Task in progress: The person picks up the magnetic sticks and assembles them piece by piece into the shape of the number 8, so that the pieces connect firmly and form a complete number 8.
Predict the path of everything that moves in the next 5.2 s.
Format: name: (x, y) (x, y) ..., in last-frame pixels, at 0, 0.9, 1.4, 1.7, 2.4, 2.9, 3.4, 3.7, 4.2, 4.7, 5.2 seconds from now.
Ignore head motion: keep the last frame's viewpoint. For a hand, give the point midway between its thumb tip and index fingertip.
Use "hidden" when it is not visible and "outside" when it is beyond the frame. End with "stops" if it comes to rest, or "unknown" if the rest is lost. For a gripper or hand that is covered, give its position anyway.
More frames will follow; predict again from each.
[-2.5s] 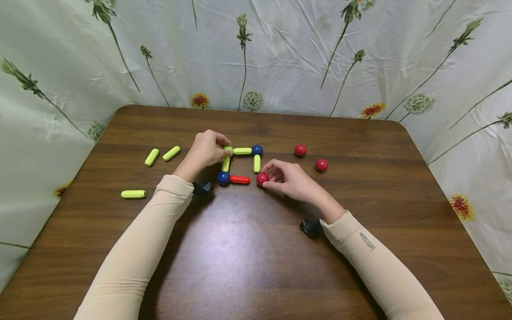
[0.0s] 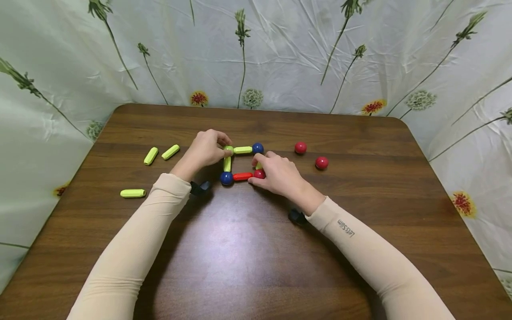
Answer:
left hand: (229, 149) (236, 181) (236, 178) (237, 179) (240, 179) (239, 179) (233, 170) (202, 156) (133, 177) (121, 193) (131, 196)
right hand: (249, 174) (253, 177) (255, 176) (256, 174) (260, 168) stops

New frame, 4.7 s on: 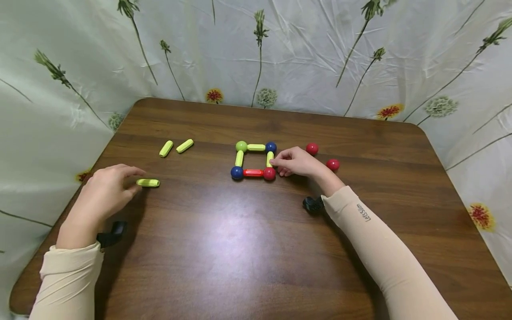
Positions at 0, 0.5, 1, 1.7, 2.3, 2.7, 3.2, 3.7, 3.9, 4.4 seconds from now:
yellow magnetic stick: (147, 183) (149, 185) (166, 185) (220, 191) (232, 190) (235, 188) stops
left hand: (138, 182) (147, 187) (165, 186) (217, 192) (229, 189) (230, 188) (233, 188) (231, 188) (227, 180) (235, 174)

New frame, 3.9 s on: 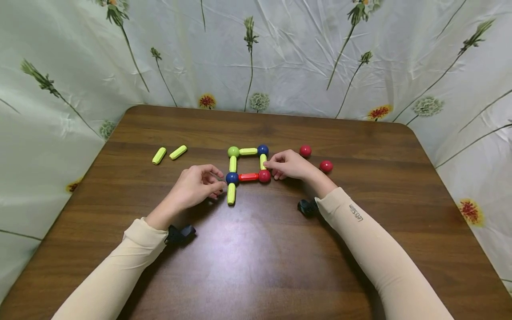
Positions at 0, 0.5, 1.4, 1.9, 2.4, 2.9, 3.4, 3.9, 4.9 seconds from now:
red magnetic ball: (326, 166) (326, 166) (326, 166) (326, 166) (326, 166) (326, 167) (325, 167) (325, 167) (277, 194)
left hand: (222, 184) (229, 178) (231, 176) stops
right hand: (265, 168) (263, 169) (263, 169) (268, 168) (310, 156) (325, 162) (324, 165) (323, 165) (274, 195)

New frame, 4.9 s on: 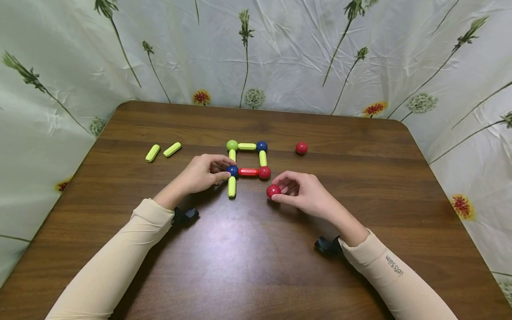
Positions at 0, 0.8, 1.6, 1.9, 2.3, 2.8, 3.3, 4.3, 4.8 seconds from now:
red magnetic ball: (274, 192) (241, 207) (236, 203) (236, 203) (235, 203) (234, 203) (233, 203) stops
right hand: (271, 193) (237, 208) (232, 205) (231, 204) (231, 204) (230, 204) (229, 204) (231, 204) (233, 202)

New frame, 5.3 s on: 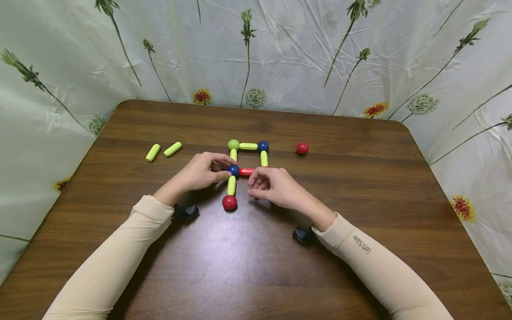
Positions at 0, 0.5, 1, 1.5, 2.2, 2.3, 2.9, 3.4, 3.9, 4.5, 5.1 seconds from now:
yellow magnetic stick: (153, 152) (153, 152) (153, 152) (153, 152) (153, 152) (154, 152) (155, 152) (158, 152) (219, 174) (248, 200) (249, 204)
left hand: (230, 170) (229, 171) (229, 171) (212, 157) (148, 147) (148, 148) (149, 153) (153, 153) (210, 176) (242, 201) (242, 207)
right hand: (247, 191) (267, 162) stops

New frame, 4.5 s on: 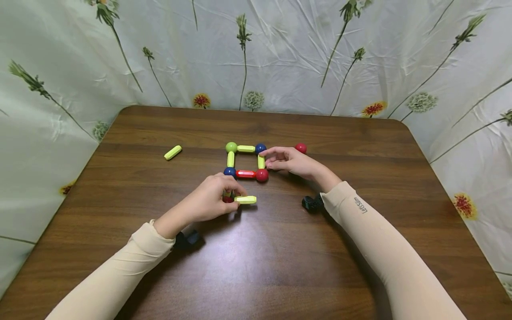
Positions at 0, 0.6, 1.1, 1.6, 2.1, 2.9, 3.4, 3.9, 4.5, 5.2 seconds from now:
left hand: (239, 202) (239, 208) (236, 208) (240, 210) (242, 209) (242, 210) (240, 193) (223, 159) (230, 159) (231, 160)
right hand: (262, 160) (262, 160) (262, 161) (262, 160) (262, 160) (262, 160) (262, 161) (261, 160) (261, 161) (279, 151)

